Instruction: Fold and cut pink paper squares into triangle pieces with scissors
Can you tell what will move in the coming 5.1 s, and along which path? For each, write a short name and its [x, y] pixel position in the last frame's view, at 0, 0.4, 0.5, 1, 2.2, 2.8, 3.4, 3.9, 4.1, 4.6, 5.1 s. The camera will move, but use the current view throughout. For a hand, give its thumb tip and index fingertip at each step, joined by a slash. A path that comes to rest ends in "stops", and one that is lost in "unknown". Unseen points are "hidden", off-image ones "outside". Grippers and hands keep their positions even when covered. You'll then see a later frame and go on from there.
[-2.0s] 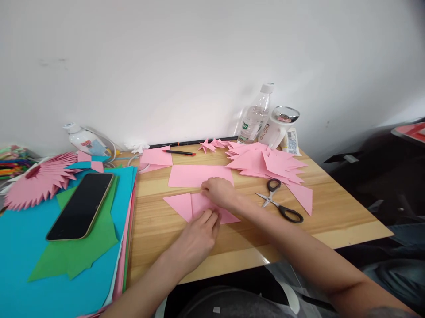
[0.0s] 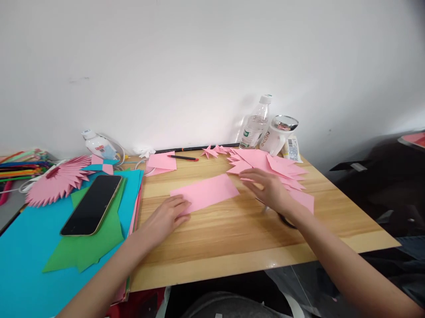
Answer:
pink rectangular paper sheet: [205, 193] [207, 209] [209, 209] [208, 206] [213, 209] [213, 207] [212, 209] [214, 208] stops
left hand: [187, 215]/[190, 206] [180, 224]/[184, 201] [181, 221]/[184, 200] [181, 215]/[184, 195] [213, 208]/[220, 205] [212, 204]/[216, 205] [210, 203]/[212, 206] [217, 211]/[213, 209] [218, 213]/[212, 210] [218, 215]/[213, 209] [218, 216]/[218, 206]
right hand: [247, 183]/[239, 180] [232, 203]/[223, 195] [233, 204]/[223, 193] [235, 202]/[231, 194] [228, 207]/[221, 196] [226, 209]/[216, 197] [224, 214]/[212, 197] [224, 212]/[212, 199] stops

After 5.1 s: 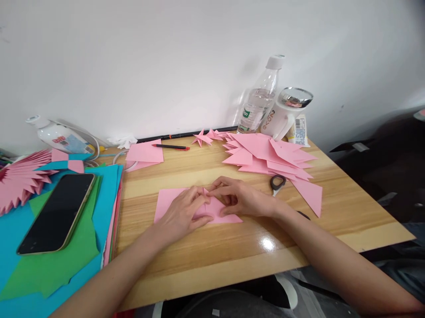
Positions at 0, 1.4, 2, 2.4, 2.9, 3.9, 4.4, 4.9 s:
right hand: [219, 215]/[205, 202] [240, 217]/[239, 219] [238, 216]/[235, 215] [238, 217]/[234, 216] [230, 215]/[213, 204] [230, 215]/[214, 204] [239, 217]/[239, 220] [243, 218]/[242, 219]

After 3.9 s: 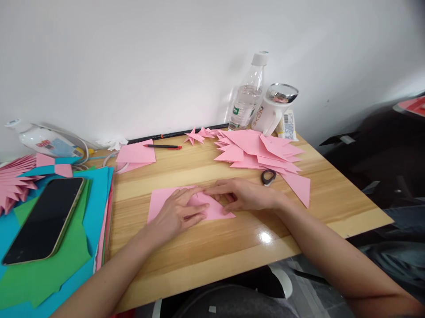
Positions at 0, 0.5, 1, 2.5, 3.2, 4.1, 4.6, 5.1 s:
pink rectangular paper sheet: [198, 201] [199, 201] [203, 205] [202, 203] [207, 204] [184, 211] [183, 212] [185, 215]
left hand: [204, 215]/[210, 209] [204, 215]/[211, 210] [207, 216]/[209, 210] [205, 215]/[211, 211] [210, 216]/[214, 210] [159, 188]/[162, 184] [156, 185]/[158, 181] [172, 203]/[177, 196]
right hand: [223, 212]/[207, 202] [232, 214]/[231, 217] [235, 213]/[234, 215] [212, 196]/[214, 200] [189, 180]/[190, 183] [180, 194]/[179, 198] [176, 204]/[174, 191] [179, 202]/[177, 197]

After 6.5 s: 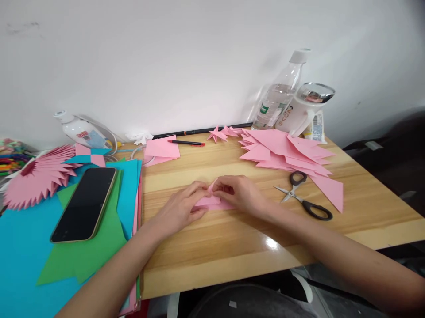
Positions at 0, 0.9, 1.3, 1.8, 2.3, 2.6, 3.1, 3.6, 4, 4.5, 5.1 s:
right hand: [216, 193]/[213, 195] [217, 195]/[214, 191] [221, 192]/[213, 184] [220, 191]/[211, 182] [219, 195]/[210, 185] stops

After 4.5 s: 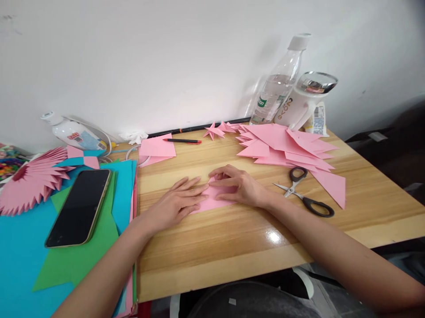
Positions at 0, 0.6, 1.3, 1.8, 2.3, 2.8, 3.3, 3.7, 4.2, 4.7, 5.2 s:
pink rectangular paper sheet: [211, 200] [212, 200] [212, 199] [212, 199] [213, 196] [213, 195] [214, 196] [214, 197] [218, 193] [215, 198] [216, 194]
left hand: [200, 208]/[212, 197] [199, 206]/[212, 197] [198, 206]/[211, 197] [197, 206]/[212, 200] [196, 207]/[216, 208] [202, 209]/[217, 209] [192, 205]/[213, 210] [192, 205]/[213, 210] [193, 205]/[214, 210] stops
right hand: [216, 198]/[208, 187] [216, 198]/[208, 187] [216, 198]/[208, 187] [216, 198]/[208, 188] [216, 199]/[209, 188] [216, 198]/[209, 184] [216, 198]/[209, 186] [215, 194]/[207, 184] [214, 194]/[209, 177] [213, 192]/[211, 191] [211, 199]/[208, 188]

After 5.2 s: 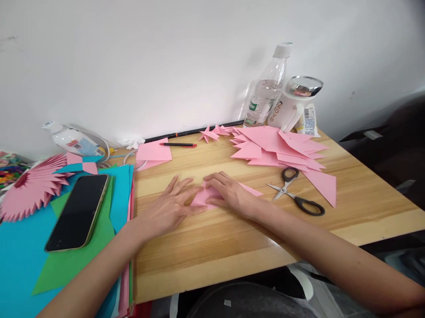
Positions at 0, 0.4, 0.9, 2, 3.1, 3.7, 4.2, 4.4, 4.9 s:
pink rectangular paper sheet: [210, 196] [207, 199] [206, 200] [216, 187] [214, 186] [208, 189] [210, 197] stops
black-handled scissors: [291, 192] [291, 192] [291, 192] [280, 189] [289, 203] [238, 202] stops
left hand: [190, 207]/[211, 210] [196, 214]/[204, 201] [188, 227]/[197, 208] [196, 216]/[190, 219] [191, 203]/[191, 209] [188, 205]/[188, 197] [198, 203]/[190, 191] [201, 201]/[189, 181] [212, 202]/[208, 197]
right hand: [205, 201]/[202, 191] [206, 200]/[201, 190] [207, 199]/[202, 189] [283, 185]/[264, 183] [286, 201]/[282, 199] [238, 205]/[228, 196] [234, 212]/[225, 197] [232, 211]/[224, 198] [232, 211]/[225, 201]

